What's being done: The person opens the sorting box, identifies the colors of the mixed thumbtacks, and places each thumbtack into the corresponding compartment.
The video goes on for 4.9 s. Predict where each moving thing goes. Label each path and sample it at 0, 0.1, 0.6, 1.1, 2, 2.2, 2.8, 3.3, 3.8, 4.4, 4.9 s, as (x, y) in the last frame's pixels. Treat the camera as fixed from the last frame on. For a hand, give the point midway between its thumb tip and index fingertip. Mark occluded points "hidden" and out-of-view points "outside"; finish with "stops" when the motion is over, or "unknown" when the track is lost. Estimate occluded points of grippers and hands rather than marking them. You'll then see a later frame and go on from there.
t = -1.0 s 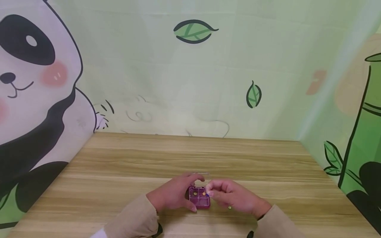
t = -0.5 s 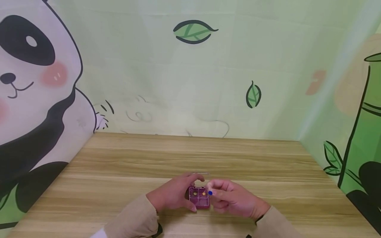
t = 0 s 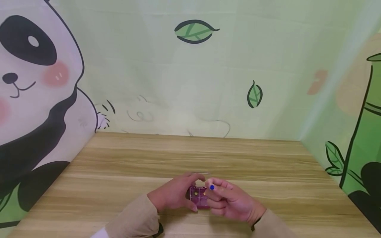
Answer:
blue thumbtack: (212, 187) (212, 188) (215, 194) (214, 195) (204, 184) (201, 182) hidden hidden hidden hidden (195, 202)
right hand: (208, 184) (208, 184) (213, 190) (212, 191) (204, 182) (199, 178) (195, 189) (192, 195) (194, 196) (194, 195) (199, 190)

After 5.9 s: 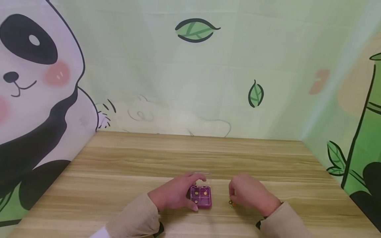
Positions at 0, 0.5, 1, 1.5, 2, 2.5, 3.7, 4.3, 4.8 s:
black thumbtack: (230, 202) (230, 203) (229, 204) (228, 204) hidden hidden (208, 185) (209, 182) (213, 179)
right hand: (227, 193) (226, 195) (225, 196) (225, 197) (224, 198) (217, 191) (205, 180) (206, 178) (209, 176)

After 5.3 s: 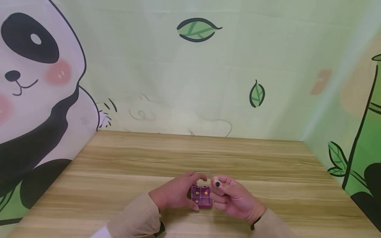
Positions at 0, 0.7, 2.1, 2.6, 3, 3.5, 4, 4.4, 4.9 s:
black thumbtack: (217, 184) (219, 188) (207, 189) (207, 194) (207, 198) (206, 202) stops
right hand: (216, 182) (217, 185) (204, 182) (203, 189) (204, 192) (203, 194) (204, 195) (209, 188) (227, 192)

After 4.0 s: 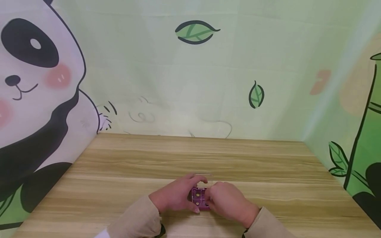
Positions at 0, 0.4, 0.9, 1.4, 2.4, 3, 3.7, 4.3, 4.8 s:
blue thumbtack: hidden hidden (234, 205) hidden hidden hidden (210, 192) stops
right hand: (204, 196) (209, 190) (228, 193) (229, 196) (223, 189) (214, 184) (207, 187) stops

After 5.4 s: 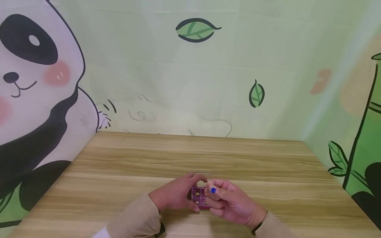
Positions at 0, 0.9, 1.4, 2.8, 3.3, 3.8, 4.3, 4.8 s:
blue thumbtack: (213, 190) (213, 191) (209, 188) hidden hidden hidden (195, 201) (195, 201)
right hand: (210, 186) (210, 186) (205, 184) (192, 192) (192, 194) (192, 195) (197, 192) (220, 192)

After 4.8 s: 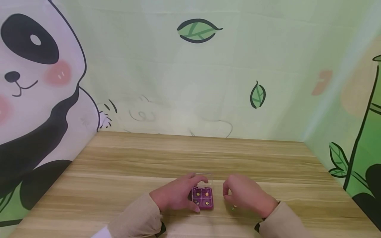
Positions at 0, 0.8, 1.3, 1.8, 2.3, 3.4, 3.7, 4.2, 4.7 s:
green thumbtack: (233, 208) hidden hidden hidden (217, 187) (218, 186) (221, 188) (221, 190) (202, 181)
right hand: (221, 193) (228, 201) (229, 202) (222, 196) (214, 182) (217, 183) (218, 185) (217, 187) (199, 177)

